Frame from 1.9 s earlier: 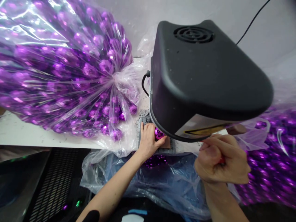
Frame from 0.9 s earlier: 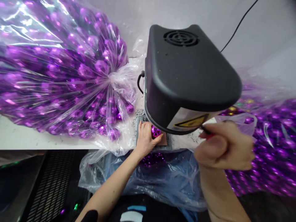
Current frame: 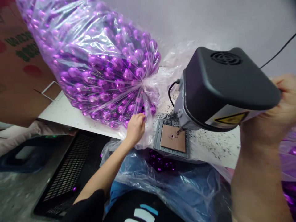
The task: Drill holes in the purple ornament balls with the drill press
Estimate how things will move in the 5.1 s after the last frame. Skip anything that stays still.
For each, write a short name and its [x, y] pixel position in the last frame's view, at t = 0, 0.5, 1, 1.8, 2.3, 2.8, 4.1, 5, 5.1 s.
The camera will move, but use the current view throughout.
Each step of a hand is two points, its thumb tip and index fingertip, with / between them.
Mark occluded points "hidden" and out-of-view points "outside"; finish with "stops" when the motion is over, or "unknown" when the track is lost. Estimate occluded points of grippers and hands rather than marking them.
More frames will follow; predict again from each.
red-handled drill press lever: hidden [278, 95] [276, 95] [280, 95] [285, 129] [242, 159] hidden [279, 91] [279, 92]
purple ornament ball: hidden [140, 113] [166, 134] [175, 135] [175, 135] [175, 136] [175, 135] hidden hidden
left hand: [146, 123]/[149, 121] [146, 119]/[144, 108] [169, 137]/[168, 129] [179, 138]/[177, 130] [180, 139]/[178, 132] [181, 140]/[178, 133] [180, 139]/[178, 131] [146, 135]/[150, 134] [146, 135]/[151, 133]
right hand: [260, 81]/[254, 96] [254, 82]/[255, 95] [253, 81]/[260, 96] [264, 76]/[259, 96] [261, 110]/[250, 117] [227, 143]/[227, 147] unknown

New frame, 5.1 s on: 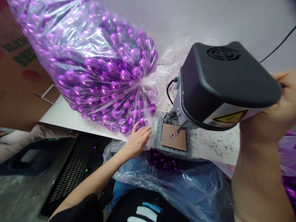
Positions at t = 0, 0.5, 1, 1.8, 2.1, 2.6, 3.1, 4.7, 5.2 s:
red-handled drill press lever: [279, 86] [278, 88] [276, 90] [275, 89] [276, 89] [277, 88] [277, 89] [239, 158] [224, 152]
purple ornament ball: hidden hidden [153, 132] [164, 137] [167, 133] [168, 130] [175, 133] stops
left hand: [146, 135]/[151, 132] [137, 119]/[133, 109] [147, 125]/[155, 123] [169, 141]/[164, 130] [172, 138]/[168, 126] [172, 133]/[170, 124] [179, 138]/[177, 128] stops
right hand: [260, 72]/[251, 89] [257, 73]/[250, 89] [258, 73]/[251, 88] [264, 68]/[258, 90] [264, 67]/[259, 90] [267, 66]/[261, 89] [259, 68]/[259, 89] [219, 144]/[220, 145] [216, 145]/[213, 140]

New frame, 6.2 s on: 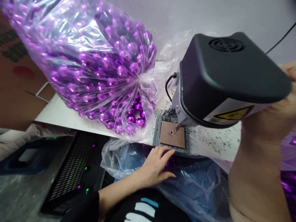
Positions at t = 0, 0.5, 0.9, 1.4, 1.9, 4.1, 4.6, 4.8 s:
red-handled drill press lever: hidden hidden hidden [284, 84] [285, 84] [234, 145] [230, 144] [227, 145]
purple ornament ball: [140, 122] [146, 127] [152, 132] [165, 131] [173, 130] stops
left hand: [173, 170]/[175, 151] [141, 123]/[145, 120] [150, 131]/[153, 123] [170, 135]/[167, 126] [177, 135]/[175, 125] [177, 134]/[177, 127] [179, 136]/[177, 127] [180, 136]/[177, 126]
right hand: [275, 63]/[263, 88] [266, 67]/[262, 87] [264, 66]/[261, 86] [263, 65]/[265, 88] [265, 65]/[264, 87] [228, 139]/[224, 141] [235, 142]/[221, 139] [233, 144]/[219, 139]

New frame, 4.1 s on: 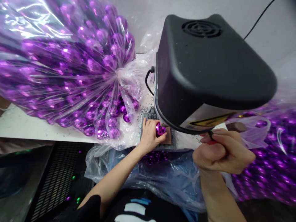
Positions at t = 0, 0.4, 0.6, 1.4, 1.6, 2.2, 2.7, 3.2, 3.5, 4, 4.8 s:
red-handled drill press lever: [214, 144] [210, 144] [208, 144] [211, 143] [234, 112] [257, 76] [257, 77] [259, 79] [260, 79] [261, 79] [264, 78]
purple ornament ball: [127, 117] [127, 117] [127, 117] [127, 117] [127, 117] [127, 117] [125, 114] [141, 141] [150, 138] [156, 129] [160, 128]
left hand: [164, 132]/[163, 125] [165, 134]/[163, 125] [166, 134]/[163, 124] [165, 133]/[162, 124] [166, 132]/[162, 124] [132, 133]/[134, 134] [132, 118]/[126, 109] [135, 134]/[146, 130] [148, 135]/[152, 134] [161, 133]/[157, 123] [165, 132]/[162, 122]
right hand: [208, 138]/[205, 139] [214, 142]/[202, 137] [212, 144]/[200, 138] [216, 138]/[204, 130] [253, 109]/[229, 108] [244, 59]/[250, 88] [246, 57]/[248, 89] [244, 57]/[254, 87] [258, 49]/[246, 86] [265, 47]/[251, 86] [266, 47]/[258, 86]

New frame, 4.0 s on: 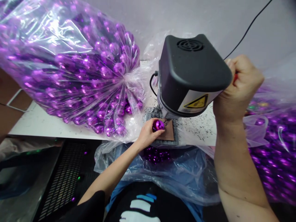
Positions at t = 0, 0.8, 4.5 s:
left hand: [164, 130]/[160, 121] [168, 129]/[165, 120] [131, 112]/[133, 106]

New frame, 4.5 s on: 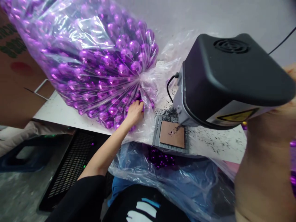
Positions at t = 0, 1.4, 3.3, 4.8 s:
red-handled drill press lever: hidden [288, 86] [234, 148] [272, 120]
left hand: [142, 111]/[144, 105] [178, 134]/[175, 124] [179, 136]/[178, 129] [178, 135]/[177, 126]

